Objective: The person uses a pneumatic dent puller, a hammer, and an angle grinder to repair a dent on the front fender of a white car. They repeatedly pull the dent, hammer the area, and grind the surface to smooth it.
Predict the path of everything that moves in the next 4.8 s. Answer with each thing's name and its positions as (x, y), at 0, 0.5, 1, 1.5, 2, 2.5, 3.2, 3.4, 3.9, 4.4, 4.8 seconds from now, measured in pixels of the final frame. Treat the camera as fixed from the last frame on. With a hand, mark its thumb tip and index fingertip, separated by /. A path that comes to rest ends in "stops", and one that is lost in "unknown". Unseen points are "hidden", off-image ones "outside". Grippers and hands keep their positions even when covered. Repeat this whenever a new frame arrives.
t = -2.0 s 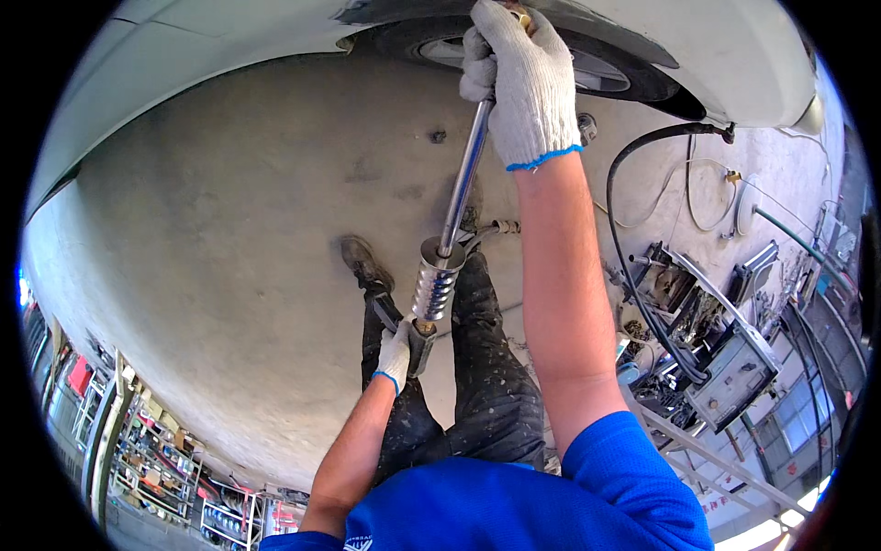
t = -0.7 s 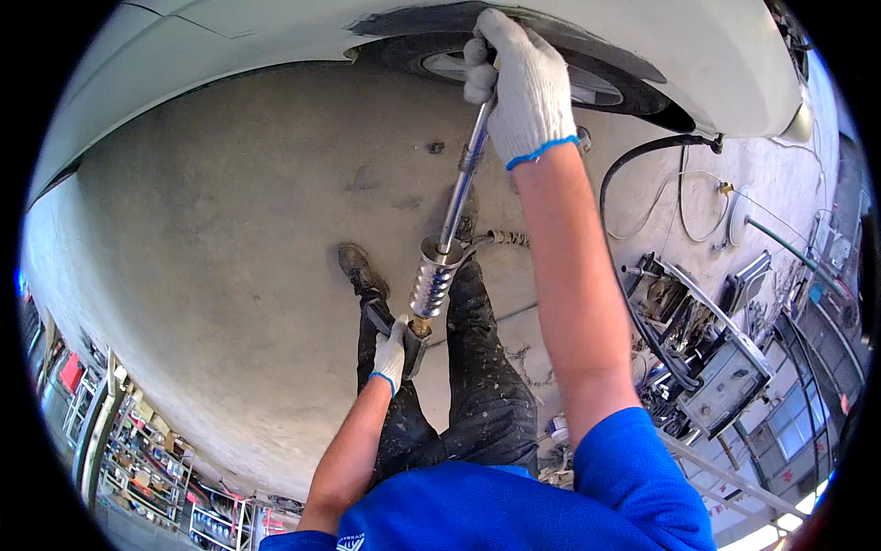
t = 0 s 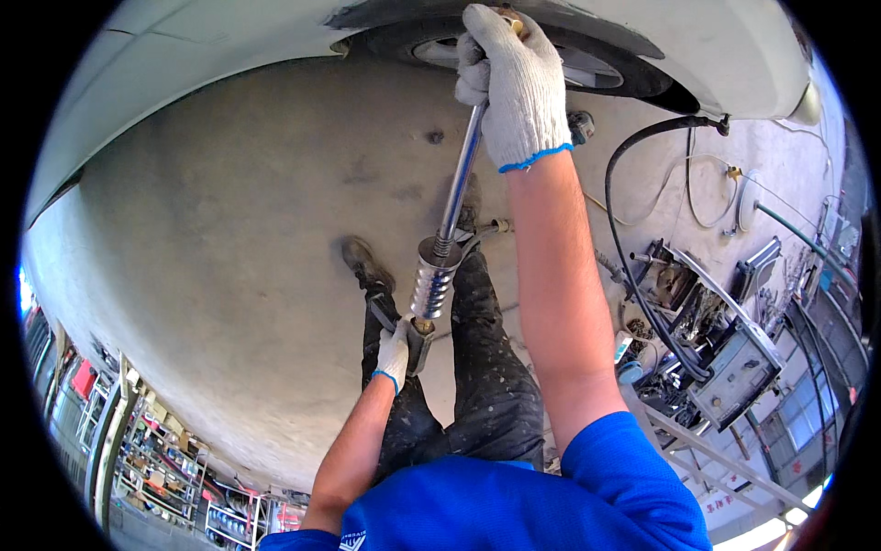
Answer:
chrome slide-hammer dent puller: (440, 255) (438, 252) (438, 250) (442, 246) (436, 246) (472, 291) (609, 314) (594, 316) (579, 314) stops
left hand: (398, 319)/(406, 322) (396, 315)/(404, 317) (393, 310)/(402, 313) (404, 308)/(409, 321) (394, 310)/(400, 314) (401, 321)/(402, 318) (450, 293)/(506, 223) (395, 5)/(558, 28) outside/(579, 30) outside/(573, 31) (448, 7)/(566, 51)
right hand: (470, 12)/(471, 21) (472, 6)/(476, 19) (476, 24)/(462, 28) (442, 115)/(440, 111) outside/(454, 11) (639, 150)/(606, 158) (639, 300)/(619, 293) (622, 307)/(606, 298) (608, 304)/(590, 295) stops

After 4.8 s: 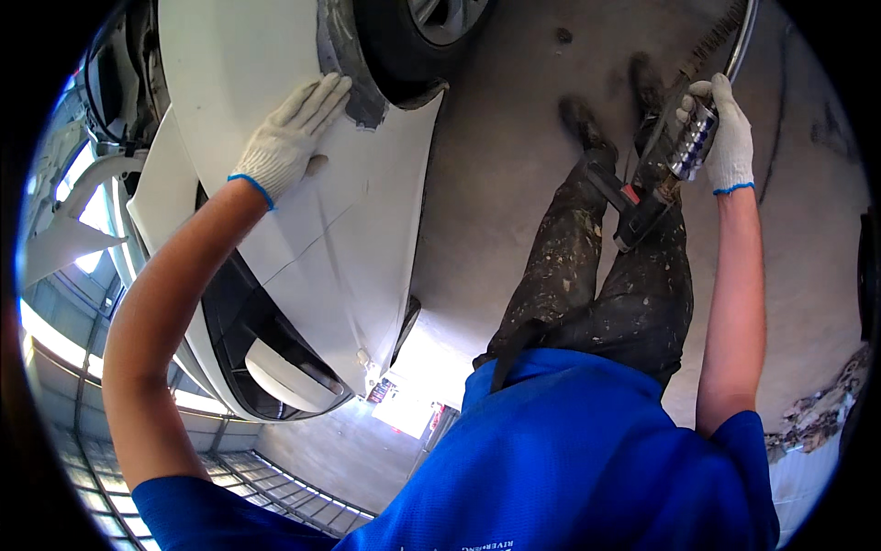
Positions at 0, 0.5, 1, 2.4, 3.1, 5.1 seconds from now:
chrome slide-hammer dent puller: (701, 127) (700, 126) (709, 125) (712, 128) (754, 80) outside
left hand: (317, 161)/(344, 92) (324, 163)/(356, 93) (301, 177)/(327, 107) (293, 161)/(302, 89) (269, 86)/(227, 31) outside
right hand: (718, 76)/(694, 89) (713, 72)/(691, 87) (728, 83)/(704, 94) (738, 96)/(713, 103) (787, 76)/(762, 68) unknown

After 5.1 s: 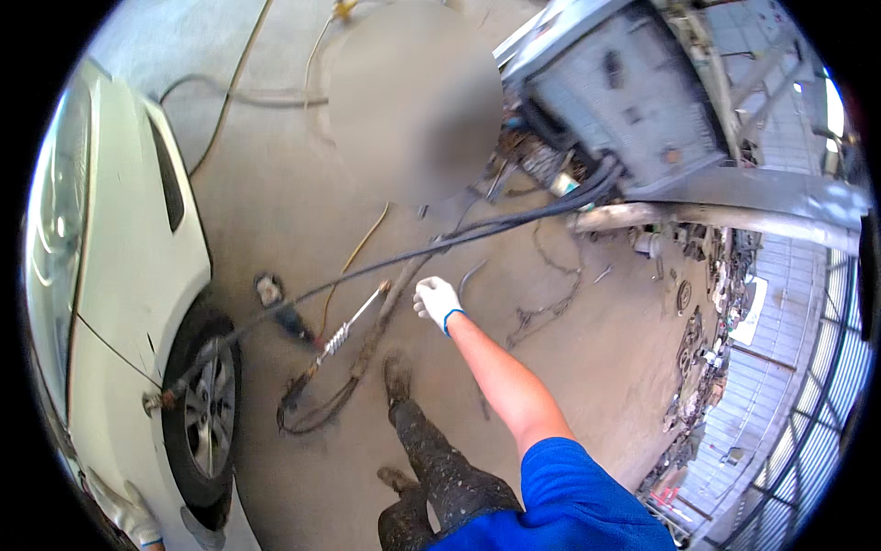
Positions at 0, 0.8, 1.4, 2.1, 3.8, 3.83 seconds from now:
body hammer with blue handle: hidden hidden (706, 2) (389, 387) outside outside
left hand: (115, 476)/(86, 464) (124, 475)/(91, 463) (125, 475)/(89, 461) (120, 458)/(78, 443) outside/(173, 546) outside/(172, 547)
right hand: (419, 284)/(417, 284) (629, 47)/(661, 34) (701, 18)/(707, 27) (351, 413)/(349, 408) outside outside

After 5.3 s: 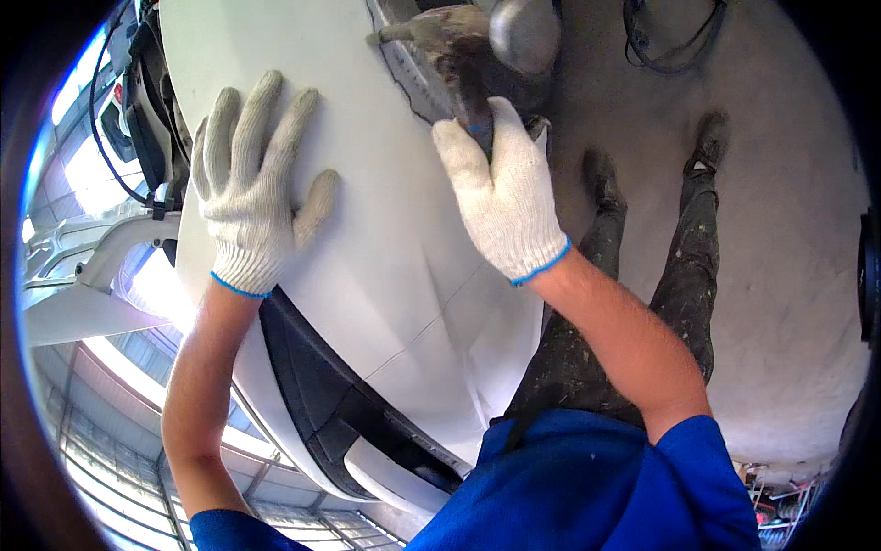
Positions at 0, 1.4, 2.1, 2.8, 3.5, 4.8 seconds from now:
body hammer with blue handle: (476, 124) (532, 193) (508, 198) (510, 204) (515, 217) (615, 230)
left hand: (309, 175)/(309, 102) (310, 174)/(312, 112) (313, 170)/(312, 106) (311, 165)/(313, 101) (310, 166)/(314, 103) (416, 233)/(431, 123)
right hand: (432, 128)/(460, 121) (488, 195)/(499, 182) (483, 205)/(497, 201) (482, 214)/(498, 211) (491, 220)/(504, 216) (594, 225)/(603, 228)

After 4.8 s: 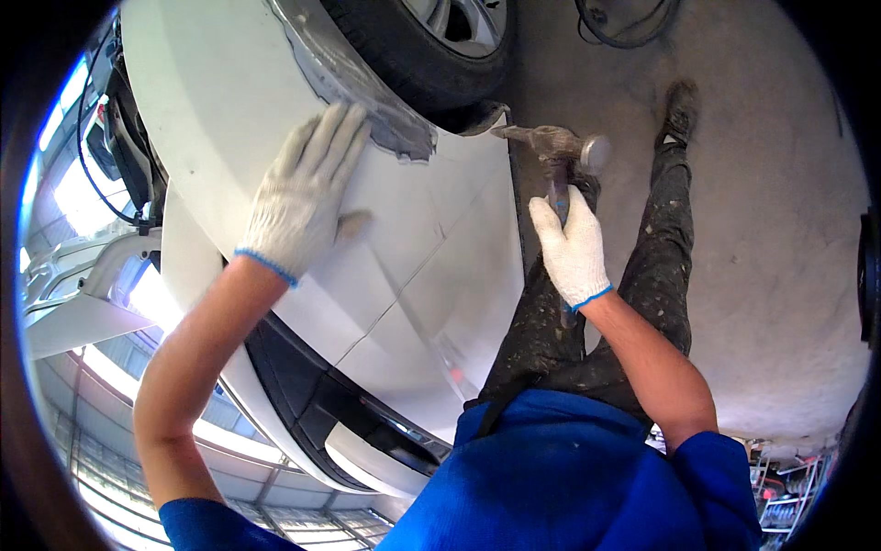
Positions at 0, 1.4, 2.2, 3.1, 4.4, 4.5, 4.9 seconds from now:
body hammer with blue handle: (559, 204) (616, 195) (625, 197) (631, 197) stops
left hand: (361, 220)/(363, 120) (362, 182)/(363, 86) (348, 217)/(346, 119) (332, 192)/(309, 99) (421, 221)/(435, 147) (428, 212)/(443, 144) (415, 251)/(431, 183)
right hand: (535, 200)/(549, 202) (594, 184)/(600, 196) (605, 183)/(607, 194) (613, 180)/(615, 193) (609, 183)/(612, 199) (611, 180)/(614, 197) (615, 177)/(616, 193)

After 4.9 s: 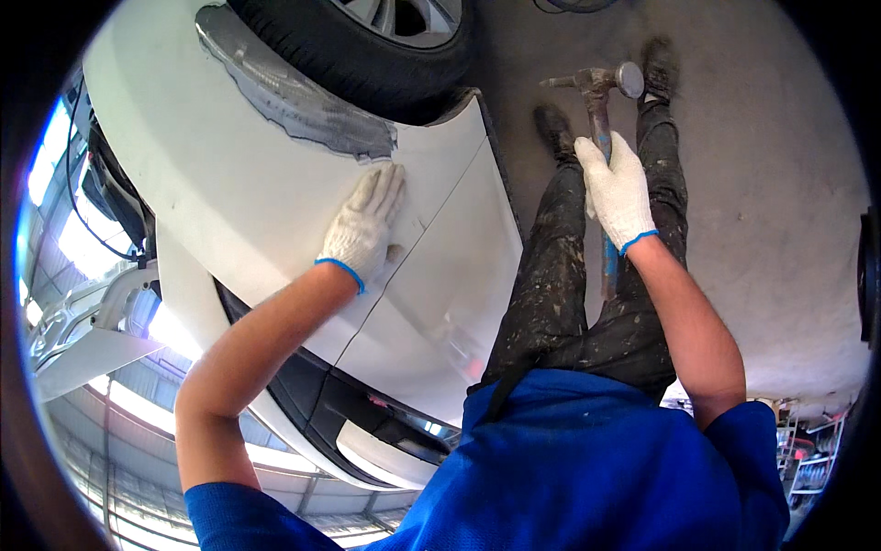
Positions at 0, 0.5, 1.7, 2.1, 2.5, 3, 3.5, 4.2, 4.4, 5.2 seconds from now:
body hammer with blue handle: (603, 154) (627, 158) (687, 143) (748, 162) (716, 119) outside (652, 6) (640, 48) (615, 15) (621, 26)
left hand: (397, 246)/(400, 178) (405, 208)/(410, 141) (317, 160)/(316, 78) (306, 200)/(285, 132) (203, 190)/(142, 180) (211, 210)/(157, 198) (211, 201)/(156, 192) (213, 172)/(159, 179) (235, 165)/(175, 174) (282, 76)/(241, 55)
right hand: (580, 141)/(586, 157) (604, 147)/(610, 165) (665, 115)/(669, 136) (721, 128)/(724, 146) (672, 83)/(686, 103) outside (600, 2)/(629, 9) (601, 44)/(618, 48) (579, 14)/(590, 14) (588, 12)/(596, 17)

